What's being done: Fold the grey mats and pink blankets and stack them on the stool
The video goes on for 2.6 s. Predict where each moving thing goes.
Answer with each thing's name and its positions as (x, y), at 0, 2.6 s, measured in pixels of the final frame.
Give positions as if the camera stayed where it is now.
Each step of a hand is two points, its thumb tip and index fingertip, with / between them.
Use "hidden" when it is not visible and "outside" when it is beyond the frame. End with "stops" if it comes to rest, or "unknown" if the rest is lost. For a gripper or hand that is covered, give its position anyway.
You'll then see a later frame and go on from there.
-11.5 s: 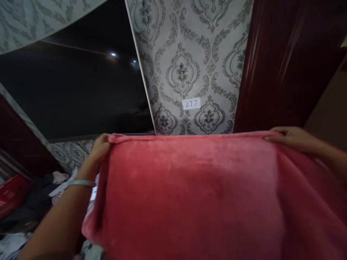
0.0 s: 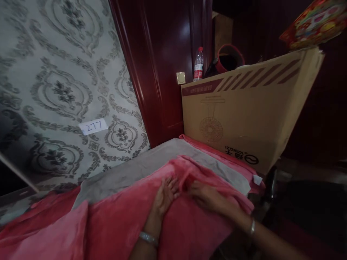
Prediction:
pink fleece blanket: (146, 217) (168, 203)
left hand: (167, 176)/(174, 175) (162, 163)/(158, 166)
right hand: (194, 194)/(187, 196) (186, 151)/(187, 153)

